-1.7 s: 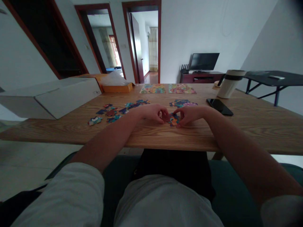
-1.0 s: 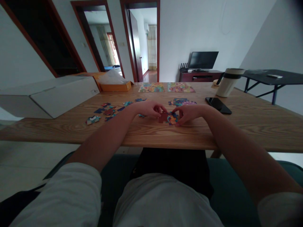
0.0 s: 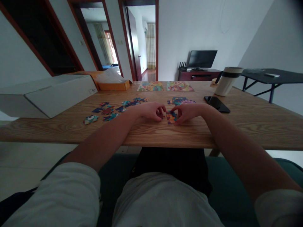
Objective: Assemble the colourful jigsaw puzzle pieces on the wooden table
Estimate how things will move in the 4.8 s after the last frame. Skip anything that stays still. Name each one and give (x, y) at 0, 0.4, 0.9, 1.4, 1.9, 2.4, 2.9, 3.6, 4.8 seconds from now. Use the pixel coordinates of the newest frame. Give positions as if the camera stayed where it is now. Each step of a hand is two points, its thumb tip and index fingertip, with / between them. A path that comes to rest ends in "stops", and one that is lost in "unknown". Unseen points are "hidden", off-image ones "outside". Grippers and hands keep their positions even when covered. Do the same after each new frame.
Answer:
red puzzle piece with a light blue spot: (160, 116) (162, 116) (165, 117) (168, 117) (155, 121) (140, 126) stops
dark red puzzle piece: (107, 112) (107, 112) (107, 112) (107, 112) (107, 112) hidden hidden (116, 97) (163, 115)
left hand: (160, 120)/(165, 114) (162, 117)/(166, 111) (165, 119)/(168, 118) (163, 121)/(168, 119) (156, 133)/(161, 133) unknown

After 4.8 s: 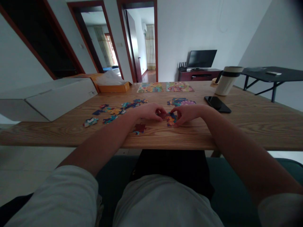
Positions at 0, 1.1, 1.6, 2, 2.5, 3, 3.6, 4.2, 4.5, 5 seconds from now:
dark blue and red puzzle piece: (153, 110) (153, 110) (153, 110) (154, 108) (160, 110) stops
left hand: (161, 120)/(166, 116) (157, 111)/(159, 106) (152, 110)/(152, 105) (155, 112)/(157, 108) (159, 113)/(163, 113) (158, 113)/(163, 116) (139, 112)/(139, 109) (147, 110)/(145, 109) (145, 109)/(142, 109) (147, 110)/(144, 110)
right hand: (174, 128)/(170, 115) (174, 127)/(169, 116) (174, 128)/(170, 116) (174, 128)/(170, 116) (174, 128)/(170, 116) (174, 128)/(170, 116) (174, 128)/(170, 115) (174, 127)/(170, 116) (159, 130)/(156, 118) (140, 134)/(148, 133)

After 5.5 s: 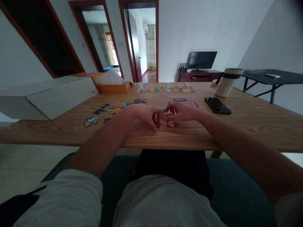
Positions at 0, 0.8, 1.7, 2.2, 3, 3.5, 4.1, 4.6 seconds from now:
red puzzle piece with a light blue spot: (157, 124) (162, 123) stops
left hand: (156, 132)/(158, 123) (161, 130)/(164, 123) (164, 129)/(165, 126) (161, 130)/(165, 125) (163, 128)/(166, 123) (135, 94)/(136, 90) (118, 104)/(119, 101) (126, 100)/(128, 95)
right hand: (165, 120)/(166, 114) (172, 121)/(172, 115) (173, 122)/(172, 117) (167, 123)/(170, 115) (175, 121)/(174, 113) (175, 120)/(173, 117) stops

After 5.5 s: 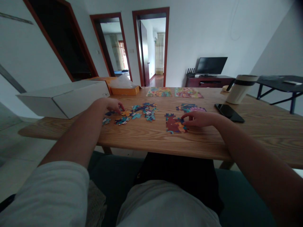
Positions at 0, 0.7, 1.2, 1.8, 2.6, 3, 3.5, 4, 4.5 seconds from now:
teal and yellow leaf-patterned puzzle piece: hidden (140, 100) (164, 115) (167, 116) (164, 125) (161, 129) (159, 127) (162, 126) (160, 123)
left hand: (120, 115)/(124, 112) (141, 102)/(142, 103) (165, 117)/(168, 113) (165, 118)/(163, 113) (162, 126)/(158, 120) (159, 129)/(157, 122) (158, 125)/(162, 126) (160, 129)/(163, 123) (158, 123)/(165, 119)

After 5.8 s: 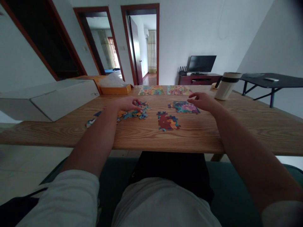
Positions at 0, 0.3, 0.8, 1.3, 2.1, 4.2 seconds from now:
left hand: (142, 110)/(139, 107) (134, 89)/(133, 97) (130, 105)/(131, 101) (135, 110)/(135, 108) (131, 111)/(131, 106) unknown
right hand: (186, 100)/(188, 99) (184, 104)/(186, 104) (182, 109)/(182, 109) (181, 110)/(180, 110) (182, 109)/(181, 109) (175, 116)/(175, 114)

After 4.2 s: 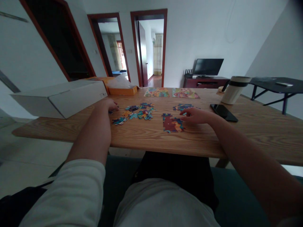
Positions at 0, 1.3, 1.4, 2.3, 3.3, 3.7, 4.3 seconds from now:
right hand: (180, 118)/(180, 116) (179, 119)/(180, 117) (179, 119)/(180, 117) (179, 118)/(178, 116) (199, 94)/(200, 98) (197, 96)/(198, 101) (195, 98)/(196, 102)

